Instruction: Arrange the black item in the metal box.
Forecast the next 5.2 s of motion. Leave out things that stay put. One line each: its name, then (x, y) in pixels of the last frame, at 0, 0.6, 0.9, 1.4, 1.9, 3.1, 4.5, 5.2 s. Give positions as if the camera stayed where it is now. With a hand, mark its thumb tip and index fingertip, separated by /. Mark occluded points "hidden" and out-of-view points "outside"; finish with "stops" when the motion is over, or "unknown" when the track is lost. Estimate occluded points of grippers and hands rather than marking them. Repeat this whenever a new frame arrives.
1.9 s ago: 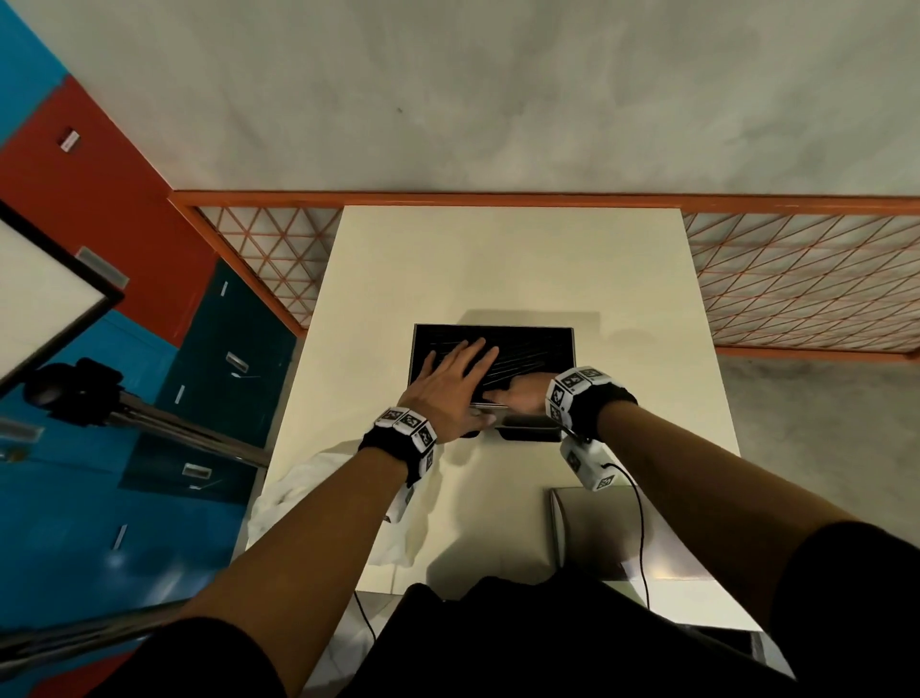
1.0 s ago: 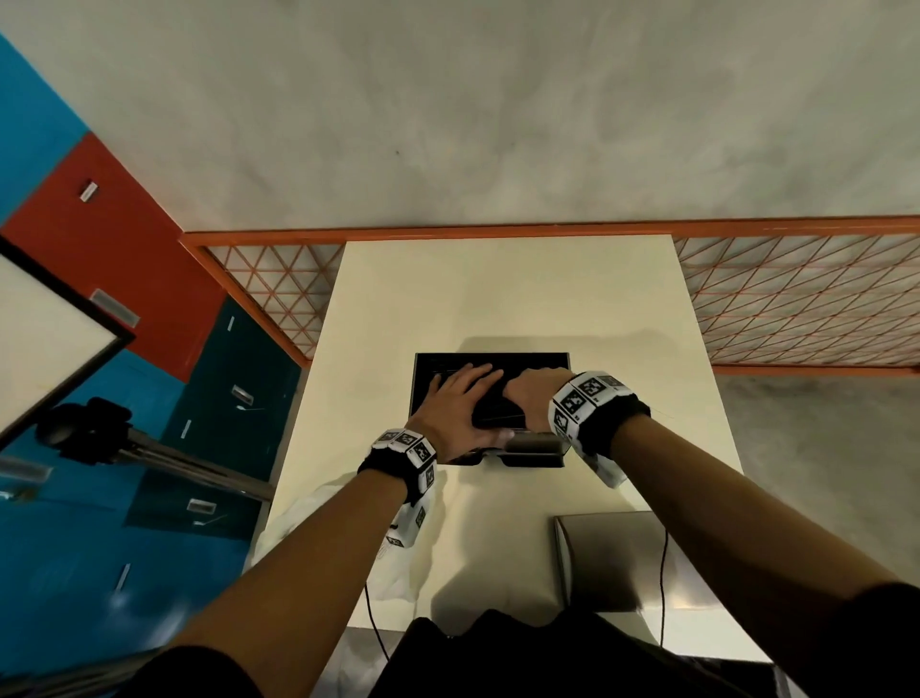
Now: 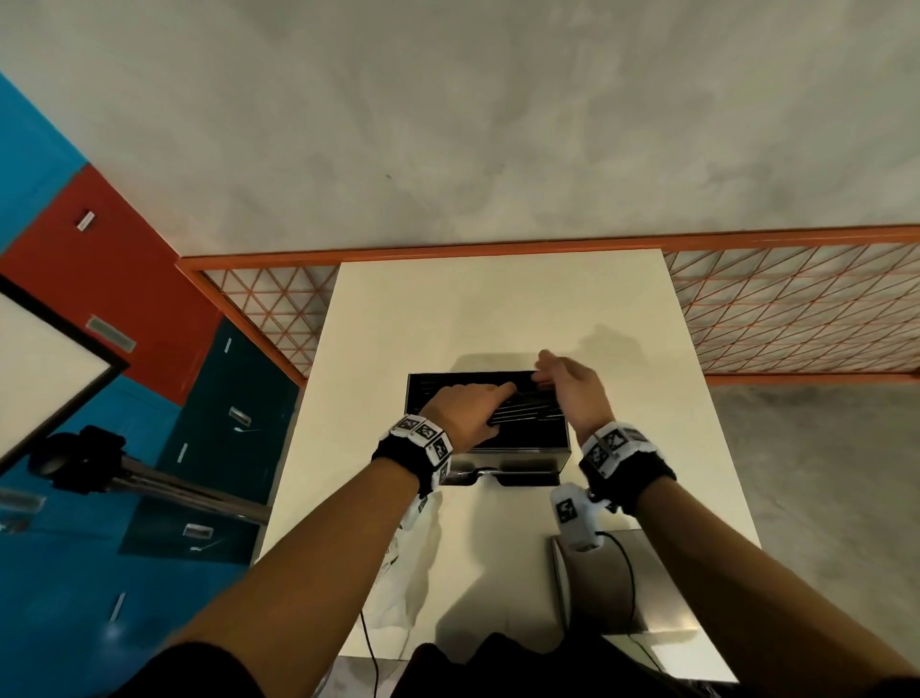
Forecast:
bundle of black straws: (510, 409) (488, 407) (485, 409) (484, 409) (485, 413) (483, 433) (485, 447) (483, 443)
left hand: (497, 425)/(511, 387) (491, 430)/(477, 380) (473, 420)/(472, 396) (496, 462)/(479, 401) (497, 463)/(476, 392) (492, 487)/(472, 435) (487, 495)/(472, 427) (489, 490)/(478, 417)
right hand: (545, 348)/(533, 371) (511, 393)/(513, 384) (490, 425)/(495, 403) (489, 473)/(491, 396) (485, 469)/(488, 408) (500, 497)/(484, 437) (451, 433)/(471, 402) (460, 434)/(472, 409)

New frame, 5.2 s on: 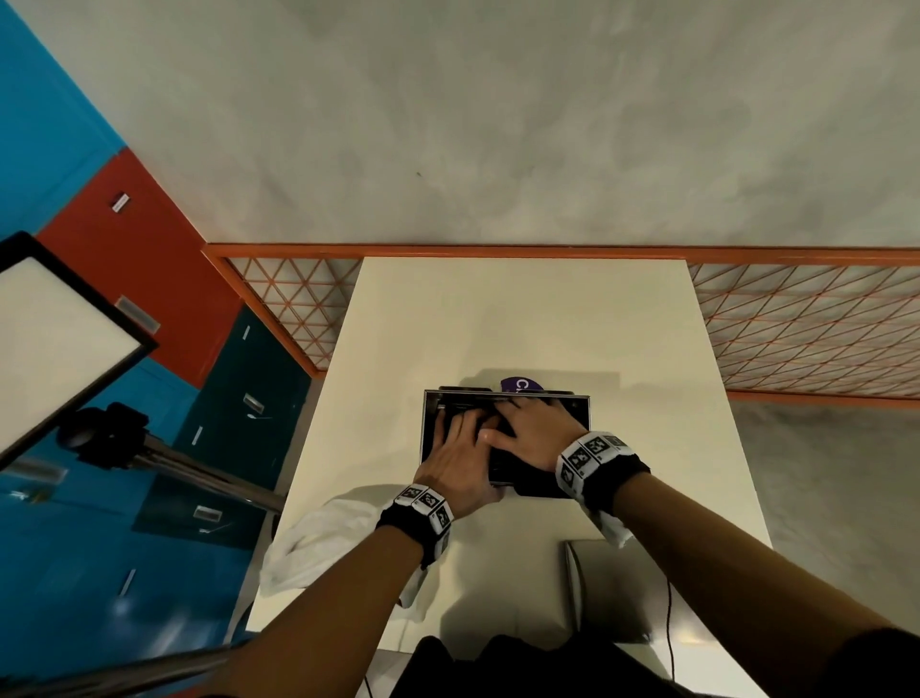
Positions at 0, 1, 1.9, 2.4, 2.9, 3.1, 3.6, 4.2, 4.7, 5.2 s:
bundle of black straws: (503, 443) (506, 439) (507, 429) (506, 429) (507, 434) (506, 429) (506, 424) (507, 414) stops
left hand: (507, 490)/(500, 417) (493, 493)/(493, 481) (488, 481)/(492, 457) (490, 484)/(496, 459) (490, 489)/(495, 461) (490, 487)/(494, 457) (490, 483)/(476, 471) (483, 462)/(475, 459) (495, 458)/(491, 433) (504, 458)/(501, 399)
right hand: (483, 433)/(494, 409) (526, 493)/(508, 478) (523, 500)/(501, 465) (519, 501)/(506, 477) (515, 508)/(505, 476) (512, 504)/(499, 477) (516, 492)/(512, 472) (522, 467)/(528, 471) (571, 395)/(558, 390) (567, 410)/(566, 412)

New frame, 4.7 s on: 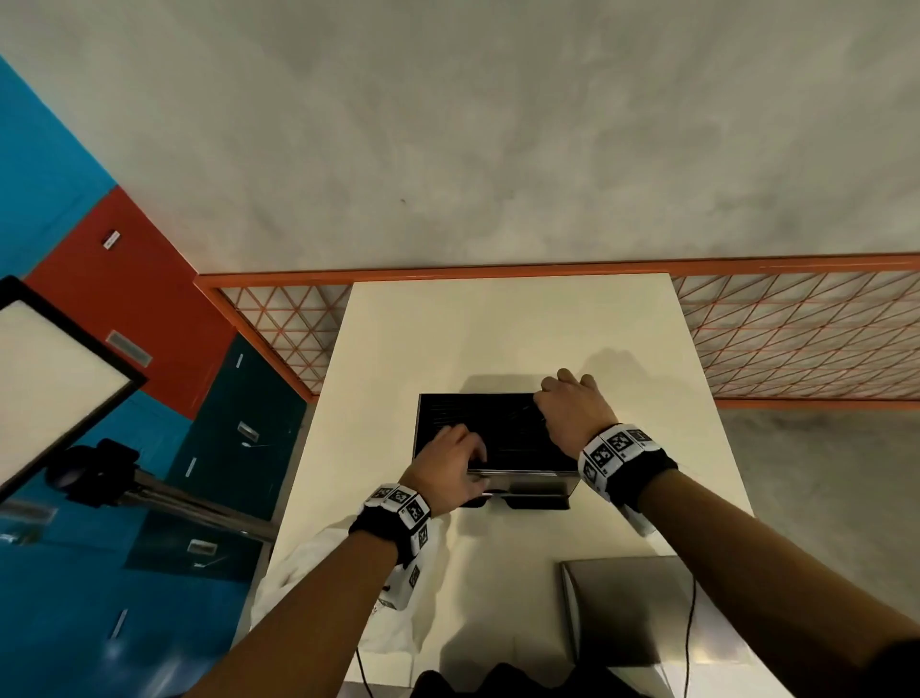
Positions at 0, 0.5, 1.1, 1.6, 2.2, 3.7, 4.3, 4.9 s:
open metal box: (496, 448) (496, 448) (496, 448) (496, 448) (496, 448) (504, 428) (492, 446) (496, 446)
left hand: (486, 480)/(481, 454) (495, 480)/(490, 419) (497, 479)/(492, 424) (500, 476)/(493, 421) (467, 442)/(487, 424) (426, 438)/(421, 436) (421, 466)/(416, 454) (421, 473)/(415, 447)
right hand: (557, 413)/(545, 409) (555, 429)/(555, 430) (561, 423)/(552, 424) (589, 384)/(592, 388) (549, 418)/(544, 422) (586, 408)/(592, 411) (569, 429)/(578, 432) (519, 435)/(552, 412)

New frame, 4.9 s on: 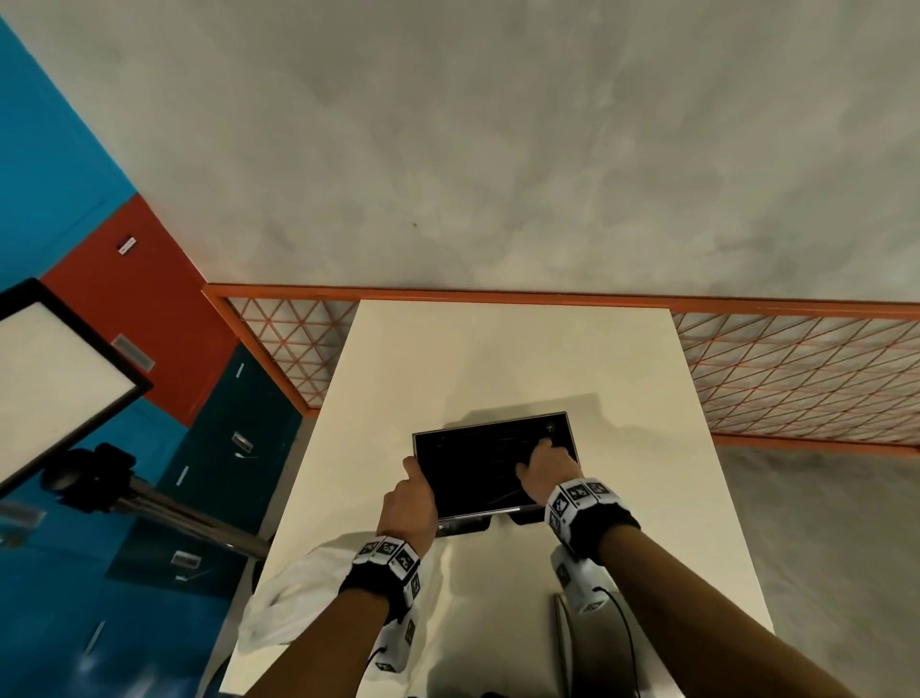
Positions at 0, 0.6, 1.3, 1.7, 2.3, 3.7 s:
open metal box: (496, 472) (494, 468) (496, 460) (496, 458) stops
bundle of black straws: (493, 466) (487, 461) (495, 449) (491, 442) (486, 438) (493, 435)
left hand: (420, 495)/(415, 468) (421, 494)/(410, 461) (427, 453)/(415, 463) (429, 448)/(417, 464) (423, 465)/(415, 457) (475, 458)/(483, 434)
right hand: (519, 462)/(552, 440) (516, 456)/(523, 449) (483, 510)/(480, 494) (458, 471)/(458, 461) (495, 447)/(488, 444) (497, 456)/(496, 438)

